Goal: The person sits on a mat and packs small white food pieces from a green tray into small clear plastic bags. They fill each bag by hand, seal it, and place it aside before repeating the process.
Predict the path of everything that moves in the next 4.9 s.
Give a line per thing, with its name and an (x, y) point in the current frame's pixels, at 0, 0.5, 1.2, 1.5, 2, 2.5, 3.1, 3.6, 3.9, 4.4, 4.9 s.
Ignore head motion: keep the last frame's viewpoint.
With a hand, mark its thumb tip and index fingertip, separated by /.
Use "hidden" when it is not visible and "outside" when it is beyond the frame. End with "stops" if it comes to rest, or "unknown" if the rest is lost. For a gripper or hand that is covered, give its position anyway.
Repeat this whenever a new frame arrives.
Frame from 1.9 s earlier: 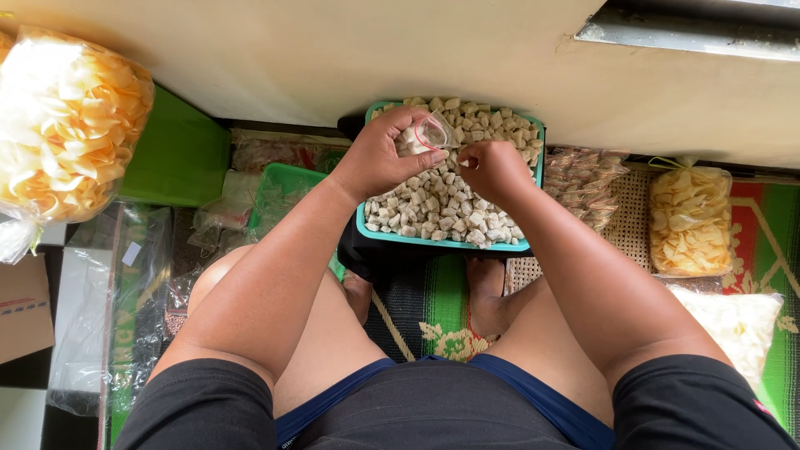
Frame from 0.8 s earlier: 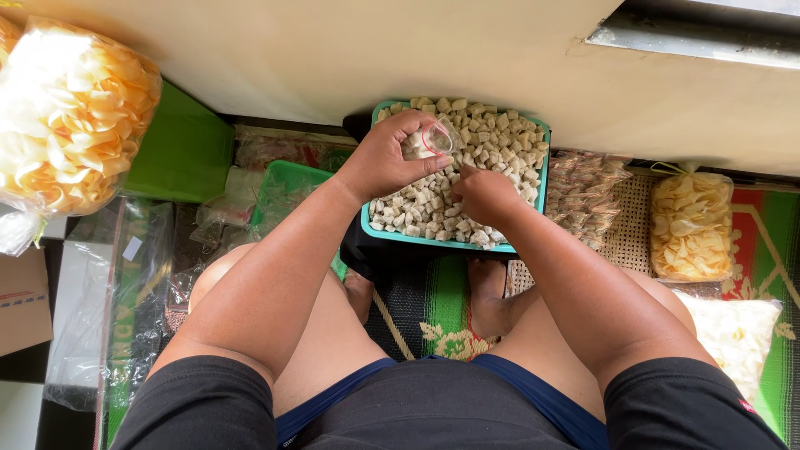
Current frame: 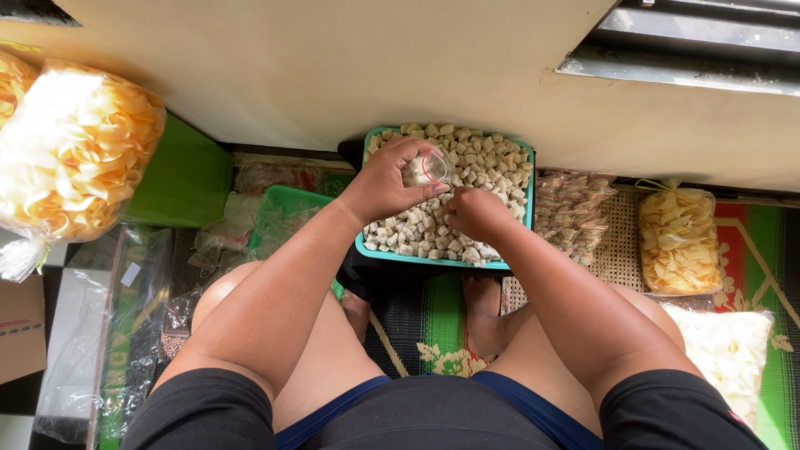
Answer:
small clear zip bag with white food pieces: (425, 167) (425, 172) (435, 184) (438, 201) (436, 192) (423, 172) (414, 169) (413, 178) (414, 184) (429, 199) (431, 200)
small white food piece: (450, 212) (453, 163) hidden hidden hidden hidden hidden hidden hidden hidden hidden
small white food piece: hidden hidden hidden hidden hidden hidden hidden (444, 185) (447, 162) (447, 187) hidden
left hand: (446, 188)/(441, 153) (444, 192)/(438, 156) (456, 208)/(440, 176) (452, 196)/(448, 187) (446, 179)/(440, 172) (421, 163)/(414, 157) (413, 161)/(408, 153) (417, 171)/(414, 158) (419, 172)/(417, 164) (440, 186)/(438, 179) (441, 182)/(437, 175)
right hand: (450, 223)/(450, 217) (452, 168)/(457, 157) (451, 187)/(446, 180) (464, 187)/(452, 191) (453, 172)/(461, 195) (465, 171)/(462, 177) (436, 217)/(443, 206) (441, 197)/(444, 182) (454, 171)/(454, 154) (453, 191)/(448, 179) (443, 191)/(443, 183)

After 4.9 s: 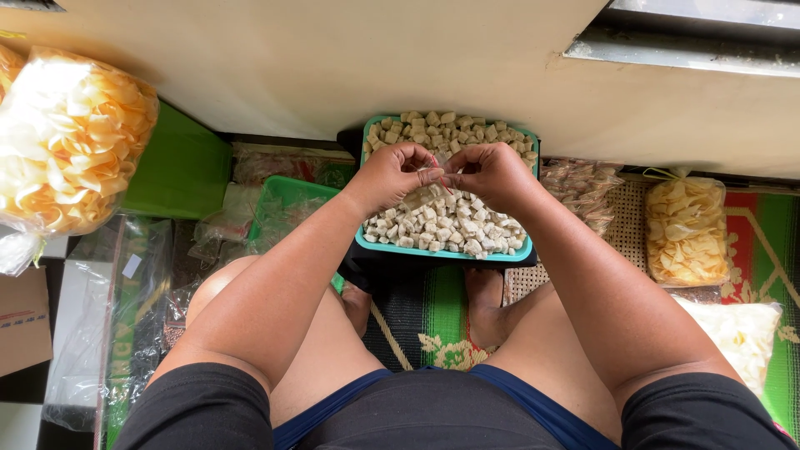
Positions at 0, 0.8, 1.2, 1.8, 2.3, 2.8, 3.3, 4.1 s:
small clear zip bag with white food pieces: (432, 191) (431, 195) (433, 182) (450, 174) (588, 172) (680, 251) (592, 256) hidden
left hand: (443, 172)/(438, 165) (440, 177)/(433, 171) (433, 161)/(422, 158) (434, 153)/(432, 150) (431, 197)/(426, 190) (441, 213)/(436, 204) (439, 199)/(431, 199) (460, 157)/(457, 134)
right hand: (445, 181)/(445, 173) (442, 186)/(441, 179) (440, 161)/(443, 152) (458, 154)/(461, 151) (608, 151)/(605, 148) (694, 237)/(690, 236) (589, 261)/(585, 264) (577, 177)/(574, 171)

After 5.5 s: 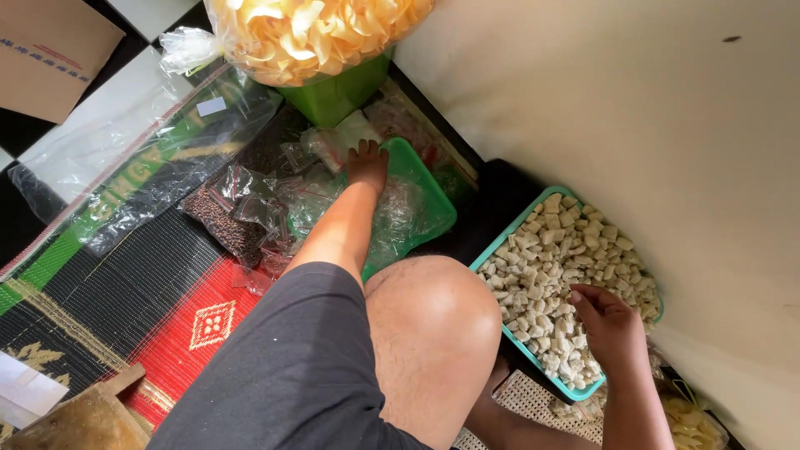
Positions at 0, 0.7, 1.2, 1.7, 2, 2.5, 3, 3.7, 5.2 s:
small empty clear zip bag: hidden (392, 178) (539, 200) (663, 319) (669, 357) (652, 357) (636, 327) (653, 338) (602, 348)
left hand: (374, 173)/(380, 154) (392, 175)/(386, 171) (546, 214)/(517, 181) (677, 346)/(625, 282) (669, 350)/(686, 331) (646, 333)/(640, 325) (623, 288)/(617, 292) (636, 337)/(654, 306) (606, 378)/(614, 341)
right hand: (573, 296)/(571, 290) (575, 297)/(575, 293) (623, 314)/(627, 299) (680, 358)/(677, 355) (667, 377)/(670, 367) (665, 378)/(674, 365) (647, 357)/(657, 347) (660, 357)/(673, 339) (618, 354)/(622, 346)

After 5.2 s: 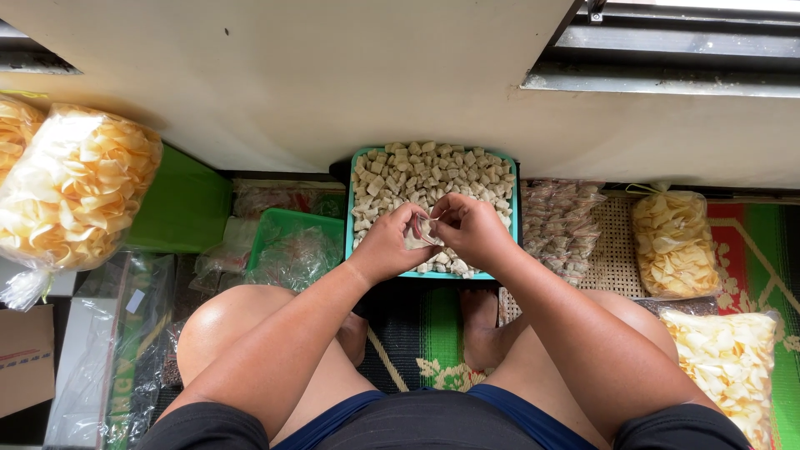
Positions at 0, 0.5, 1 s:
small empty clear zip bag: (421, 233) (413, 241) (405, 231)
left hand: (440, 250)/(428, 220) (422, 263)/(414, 236) (418, 240)/(406, 221)
right hand: (436, 227)/(434, 219) (473, 190)/(468, 181) (430, 192)/(423, 191)

